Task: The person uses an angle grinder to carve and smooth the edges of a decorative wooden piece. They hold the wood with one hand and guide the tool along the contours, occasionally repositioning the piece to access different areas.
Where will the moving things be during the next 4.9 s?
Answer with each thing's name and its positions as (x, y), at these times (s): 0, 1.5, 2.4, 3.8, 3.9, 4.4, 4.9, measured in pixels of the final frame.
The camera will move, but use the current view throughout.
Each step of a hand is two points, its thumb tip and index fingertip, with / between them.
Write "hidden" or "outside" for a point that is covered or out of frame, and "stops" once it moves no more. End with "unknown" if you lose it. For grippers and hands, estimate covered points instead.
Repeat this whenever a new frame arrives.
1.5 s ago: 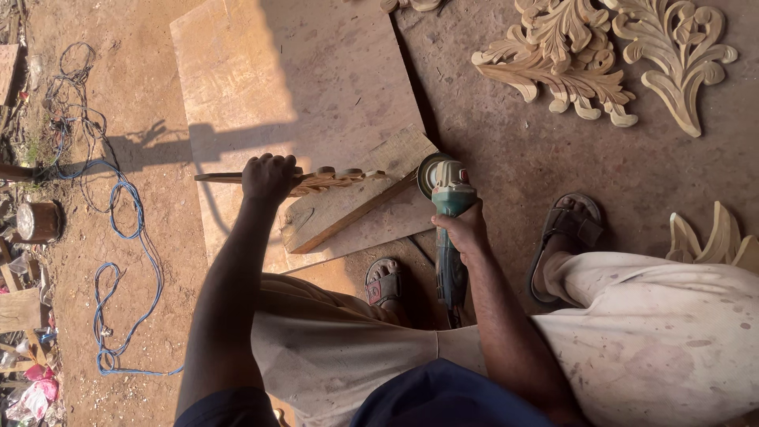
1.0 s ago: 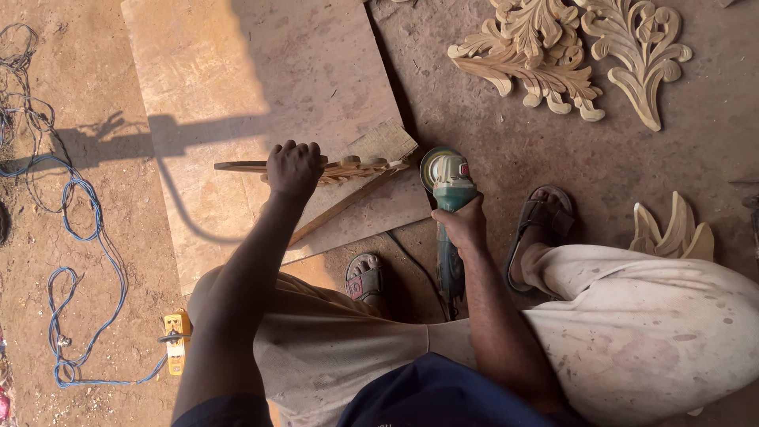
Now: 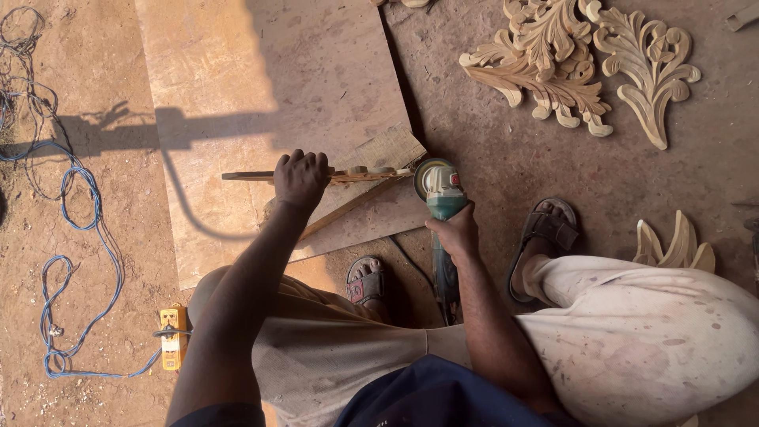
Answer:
green angle grinder: (446, 212) (446, 211) (447, 190) (436, 209) (435, 209) (432, 219) (427, 216)
carved wooden leaf ornament: (318, 176) (327, 174) (319, 147) (311, 157) (309, 153) (297, 135) (292, 126)
left hand: (330, 169)/(317, 171) (357, 170)/(334, 137) (316, 161)/(309, 154) (343, 161)/(344, 152) (341, 163)/(342, 154) (321, 158)/(323, 152) (322, 154)/(323, 149)
right hand: (428, 222)/(459, 201) (429, 216)/(440, 203) (427, 202)/(440, 175) (415, 226)/(434, 187) (415, 226)/(434, 181) (421, 226)/(421, 200) (419, 225)/(414, 204)

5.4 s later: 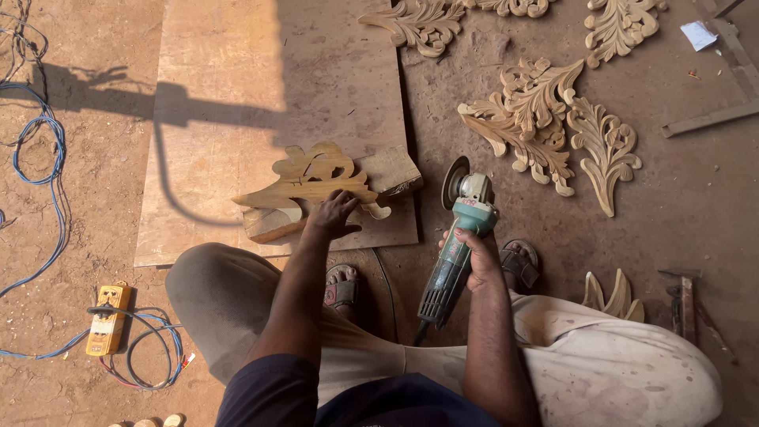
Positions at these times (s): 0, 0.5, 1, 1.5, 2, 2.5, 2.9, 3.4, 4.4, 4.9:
green angle grinder: (466, 237) (470, 239) (465, 245) (460, 247) (438, 250) (447, 251) stops
carved wooden leaf ornament: (318, 186) (325, 186) (339, 157) (348, 180) stops
left hand: (359, 229)/(358, 202) (344, 182)/(333, 131) (358, 152)/(345, 137) (350, 180)/(340, 166) (353, 185)/(343, 172) (356, 185)/(346, 172) (386, 181)/(380, 174) (399, 184)/(390, 179) (392, 184)/(387, 178) (378, 180)/(369, 167)
right hand: (458, 232)/(456, 222) (460, 237)/(461, 227) (453, 240)/(464, 228) (442, 246)/(451, 236) (421, 253)/(429, 243) (430, 251)/(455, 243) (430, 249)/(463, 235) (429, 252)/(460, 234) (433, 253)/(466, 235) (429, 248)/(449, 237)

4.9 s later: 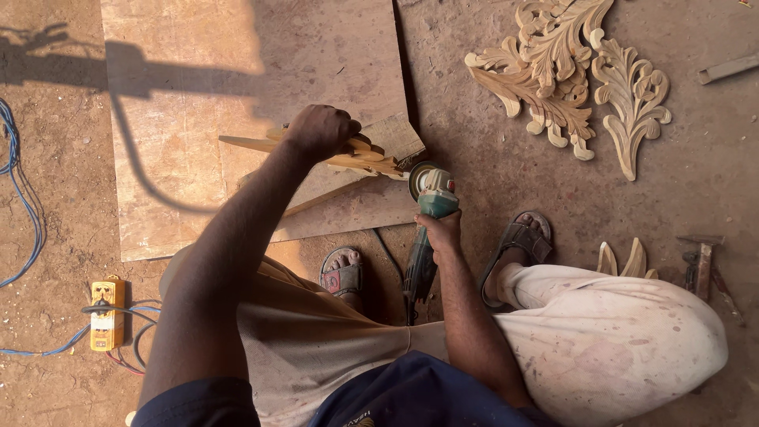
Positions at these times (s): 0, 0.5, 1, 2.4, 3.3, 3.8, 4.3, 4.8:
green angle grinder: (434, 218) (429, 213) (425, 212) (425, 211) (425, 208) (422, 208) (430, 206) (420, 211)
left hand: (357, 150)/(347, 136) (357, 153)/(348, 137) (364, 155)/(358, 144) (362, 157)/(357, 142) (363, 153)/(358, 143) (370, 154)/(366, 146) (360, 152)/(354, 134) (350, 150)/(341, 139)
right hand: (416, 217)/(436, 203) (411, 214)/(426, 197) (406, 214)/(433, 199) (406, 213)/(433, 200) (405, 211)/(433, 196) (403, 212)/(433, 196) (413, 208)/(425, 193) (405, 211)/(415, 195)

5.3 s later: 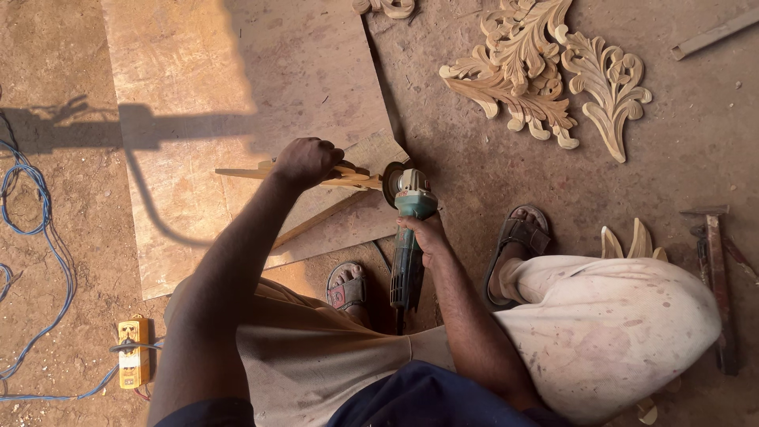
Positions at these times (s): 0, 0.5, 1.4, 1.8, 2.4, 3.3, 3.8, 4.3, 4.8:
left hand: (343, 171)/(333, 162) (343, 173)/(334, 163) (325, 166)/(314, 157) (308, 178)/(302, 161) (301, 179)/(291, 175) (342, 173)/(337, 171) (343, 176)/(329, 172) (340, 170)/(338, 166) (344, 175)/(338, 171)
right hand: (400, 222)/(407, 210) (398, 221)/(403, 211) (409, 218)/(418, 205) (406, 218)/(415, 206) (396, 214)/(410, 193) (388, 219)/(419, 188) (391, 218)/(403, 197) (390, 218)/(415, 190) (390, 217)/(419, 190)

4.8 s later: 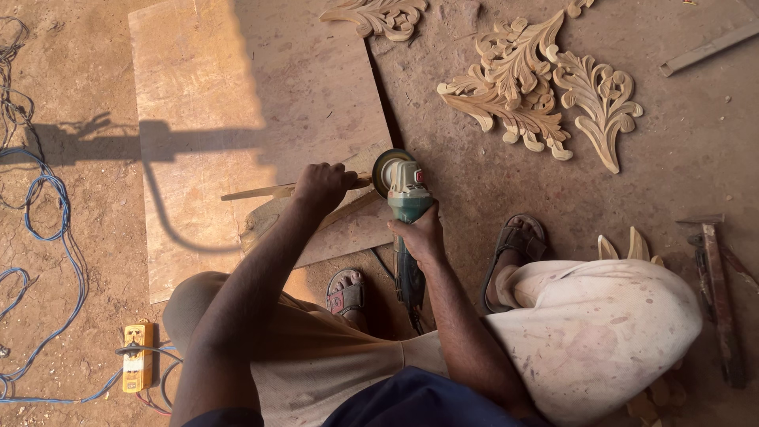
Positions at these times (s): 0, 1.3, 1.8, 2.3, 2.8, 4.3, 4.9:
green angle grinder: (410, 216) (419, 219) (411, 221) (405, 224) (402, 221) (397, 225) (394, 225)
carved wooden leaf ornament: (307, 187) (302, 202) (295, 179) (301, 171) (301, 172) (302, 187) (304, 192)
left hand: (349, 184)/(344, 181) (331, 178)/(327, 180) (363, 176)/(363, 175) (374, 183)/(372, 178) (372, 184)/(373, 177) (376, 185)/(375, 173) (379, 177)/(375, 169)
right hand: (391, 224)/(421, 199) (402, 225)/(434, 202) (397, 231)/(426, 204) (392, 233)/(420, 209) (388, 233)/(417, 209) (384, 235)/(412, 212) (381, 237)/(406, 214)

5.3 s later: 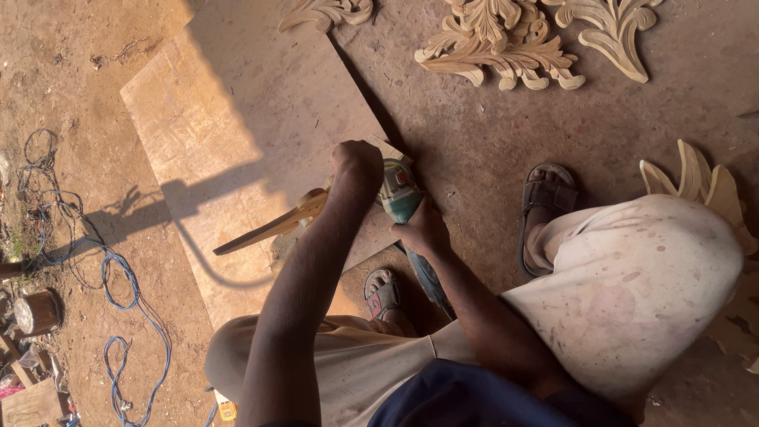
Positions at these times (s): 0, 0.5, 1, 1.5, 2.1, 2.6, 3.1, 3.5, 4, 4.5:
green angle grinder: (406, 213) (414, 210) (407, 209) (401, 212) (406, 211) (385, 227) (379, 232) (379, 230) (389, 238) (388, 228)
carved wooden leaf ornament: (302, 211) (295, 205) (279, 177) (281, 178) (275, 158) (288, 138) (297, 135) stops
left hand: (368, 178)/(365, 169) (366, 178)/(365, 174) (341, 181)/(337, 181) (348, 175)/(344, 173) (318, 193)/(314, 193) (319, 186)/(321, 183) (321, 192)/(329, 190) (325, 193)/(333, 188) (325, 183)/(322, 182) (333, 177)/(329, 177)
right hand: (396, 230)/(421, 194) (405, 226)/(428, 191) (399, 224)/(416, 187) (397, 230)/(413, 194) (401, 228)/(420, 190) (388, 247)/(397, 207) (383, 252)/(393, 211) (383, 253)/(392, 211) (392, 262)/(400, 219) (391, 253)/(399, 212)

